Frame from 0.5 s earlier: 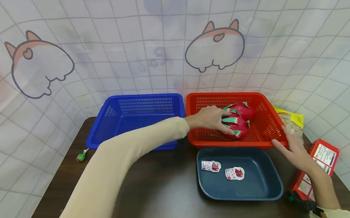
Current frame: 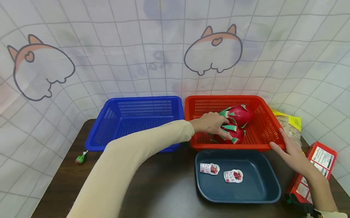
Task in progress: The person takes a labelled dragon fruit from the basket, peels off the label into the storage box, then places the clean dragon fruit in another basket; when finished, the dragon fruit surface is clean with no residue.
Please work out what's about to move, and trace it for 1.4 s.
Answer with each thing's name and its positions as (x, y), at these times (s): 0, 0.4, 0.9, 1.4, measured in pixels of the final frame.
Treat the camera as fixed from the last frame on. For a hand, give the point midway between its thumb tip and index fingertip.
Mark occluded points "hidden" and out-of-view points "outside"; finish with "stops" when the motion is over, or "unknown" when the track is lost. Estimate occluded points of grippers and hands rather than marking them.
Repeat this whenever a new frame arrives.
left hand: (227, 130) (223, 133) (220, 134) (217, 133)

